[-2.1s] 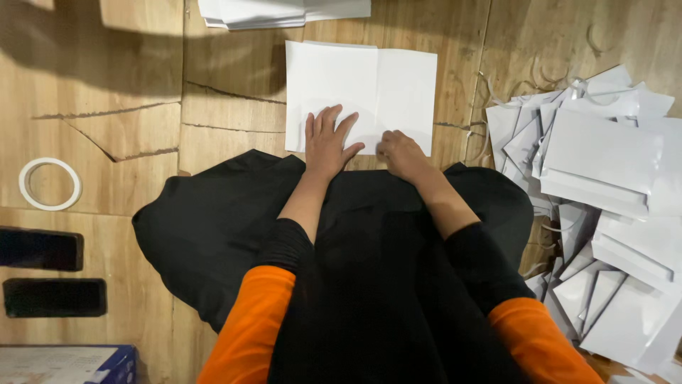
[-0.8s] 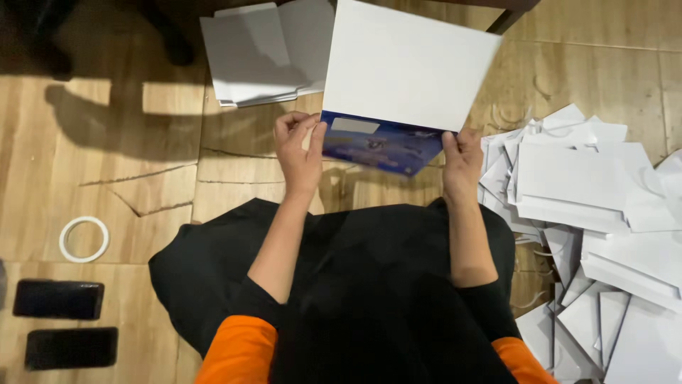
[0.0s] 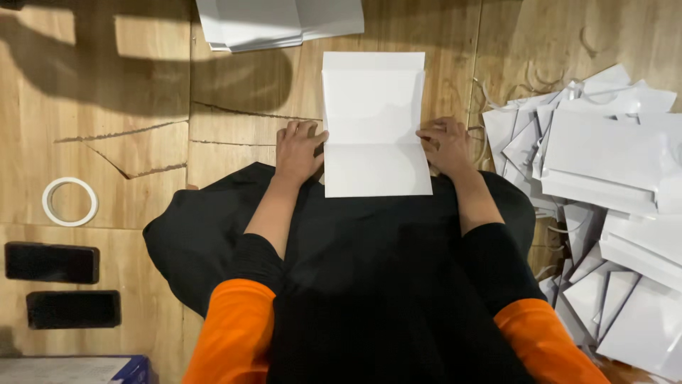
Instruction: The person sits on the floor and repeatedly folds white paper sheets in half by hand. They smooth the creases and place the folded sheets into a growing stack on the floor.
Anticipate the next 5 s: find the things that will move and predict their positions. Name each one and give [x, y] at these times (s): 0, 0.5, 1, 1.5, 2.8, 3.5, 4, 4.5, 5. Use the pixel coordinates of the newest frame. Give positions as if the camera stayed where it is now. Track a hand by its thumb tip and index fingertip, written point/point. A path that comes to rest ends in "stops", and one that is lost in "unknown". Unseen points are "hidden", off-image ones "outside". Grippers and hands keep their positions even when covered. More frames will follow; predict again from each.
white paper envelope sheet with blue print: [374, 124] [372, 96] [372, 97] [380, 102] [363, 102] [363, 104] [364, 101] [417, 95] [607, 108]
left hand: [327, 151]/[327, 138] [325, 135]/[318, 133] [329, 136]/[320, 109] [333, 136]/[328, 88] [403, 140]/[404, 116] [400, 141]/[397, 128] [392, 138]/[393, 128] [353, 102]/[363, 97] [226, 35]/[186, 13]
right hand: [417, 148]/[422, 136] [411, 135]/[437, 120] [392, 136]/[441, 89] [322, 126]/[355, 93] [412, 136]/[422, 127] [406, 116]/[428, 105] [403, 159]/[427, 130] [440, 123]/[452, 124] [471, 124]/[479, 120]

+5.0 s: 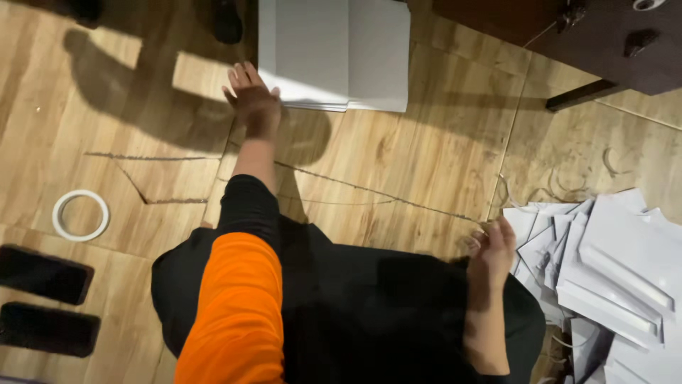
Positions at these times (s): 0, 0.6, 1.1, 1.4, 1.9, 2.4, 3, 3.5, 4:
white paper envelope sheet with blue print: [336, 53] [340, 64] [407, 135] [424, 124] [421, 144] [433, 164] [414, 175] [403, 193] [399, 197]
white paper envelope sheet: hidden hidden [355, 114] [364, 104] [375, 119] [330, 71] [328, 92] stops
left hand: [275, 88]/[244, 63] [295, 110]/[281, 96] [342, 158]/[331, 156] [347, 144]/[341, 142] [357, 168]/[352, 164] [301, 92]/[251, 65] [369, 215]/[368, 195] [385, 214]/[378, 163] [399, 189]/[385, 149]
right hand: [492, 223]/[500, 220] [425, 197]/[438, 182] [393, 199]/[392, 200] [377, 200]/[399, 178] [378, 198]/[388, 178] [408, 207]/[400, 203] [377, 220]/[397, 204] [382, 186]/[404, 149] [425, 170]/[423, 162]

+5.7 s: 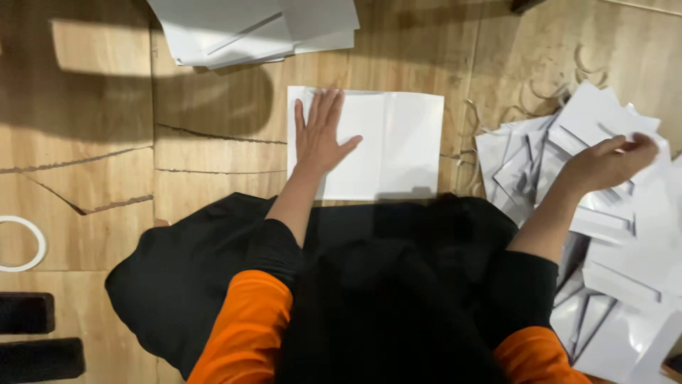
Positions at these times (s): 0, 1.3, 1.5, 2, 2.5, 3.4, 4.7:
white paper envelope sheet with blue print: [365, 144] [350, 110] [350, 111] [350, 115] [434, 129] [360, 138] [363, 105]
left hand: [360, 138]/[340, 92] [355, 169]/[354, 139] [356, 168]/[354, 142] [350, 160]/[345, 167] [335, 152]/[331, 142] [302, 152]/[309, 147] [315, 151]/[303, 148]
right hand: [621, 137]/[624, 135] [371, 169]/[373, 168] [378, 173]/[384, 170] [471, 143]/[472, 146] [479, 158]/[473, 137] [417, 152]/[416, 138] [368, 155]/[428, 128]

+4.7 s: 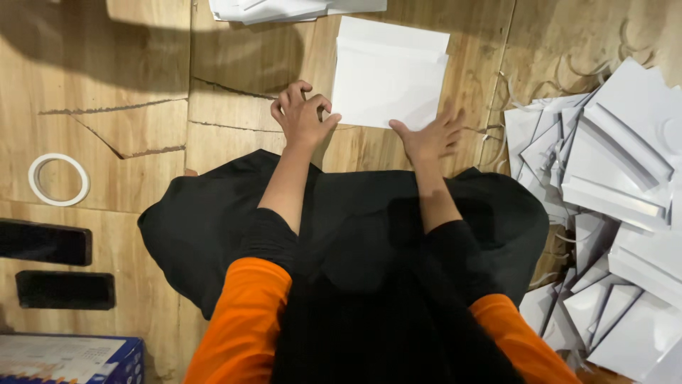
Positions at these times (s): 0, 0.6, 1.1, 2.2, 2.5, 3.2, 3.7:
white paper envelope sheet with blue print: [389, 74] [387, 95] [390, 96] [378, 101] [379, 101] [369, 101] [368, 103]
left hand: [338, 118]/[327, 114] [337, 136]/[327, 99] [340, 137]/[331, 81] [414, 134]/[407, 100] [416, 137]/[409, 102] [419, 152]/[425, 125] [416, 148]/[422, 125]
right hand: [390, 125]/[453, 101] [337, 132]/[366, 92] [333, 100]/[368, 78] [418, 142]/[429, 125] [421, 141]/[423, 126] [427, 112]/[463, 92] [428, 89]/[463, 72]

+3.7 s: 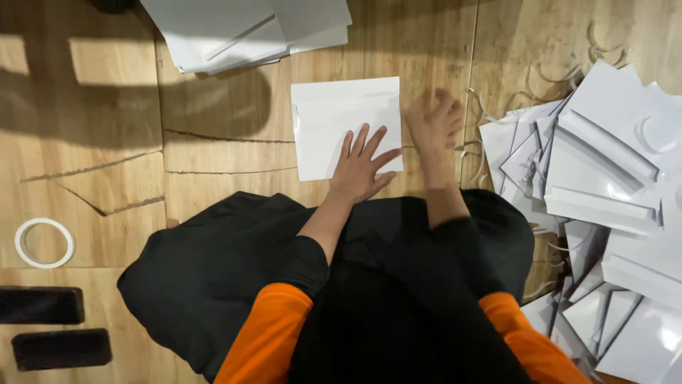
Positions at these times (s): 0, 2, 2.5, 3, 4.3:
white paper envelope sheet with blue print: [347, 128] [641, 173] stops
white paper envelope sheet: [247, 29] outside [362, 107] [364, 117] [359, 139]
left hand: [395, 174]/[400, 150] [208, 44]/[204, 47] [330, 168]/[325, 169] [311, 175]/[296, 124] [349, 124]/[333, 90]
right hand: [402, 114]/[434, 94] [416, 172]/[415, 169] [349, 165]/[353, 166] [380, 169]/[400, 130] [389, 86]/[392, 93]

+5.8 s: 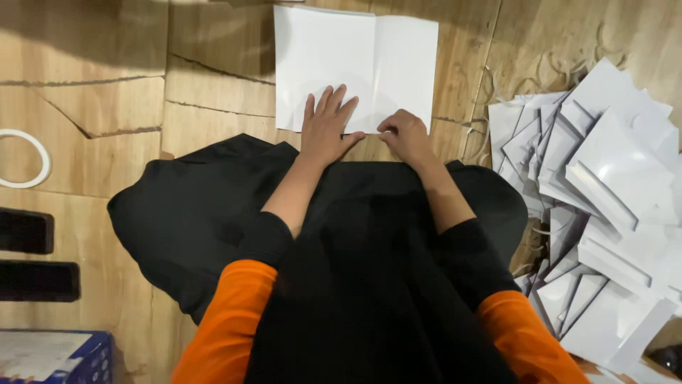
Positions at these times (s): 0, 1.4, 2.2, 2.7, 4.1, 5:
white paper envelope sheet: [356, 71] [355, 73] [354, 73] [367, 72] [375, 96] [374, 76]
left hand: [368, 136]/[356, 99] [363, 132]/[354, 113] [361, 135]/[352, 127] [356, 99]/[348, 101] [314, 115]/[319, 110] [318, 113]/[312, 112]
right hand: [380, 135]/[381, 128] [371, 134]/[375, 131] [378, 135]/[383, 128] [609, 161]/[641, 170] [418, 122]/[422, 113] [409, 125]/[425, 120]

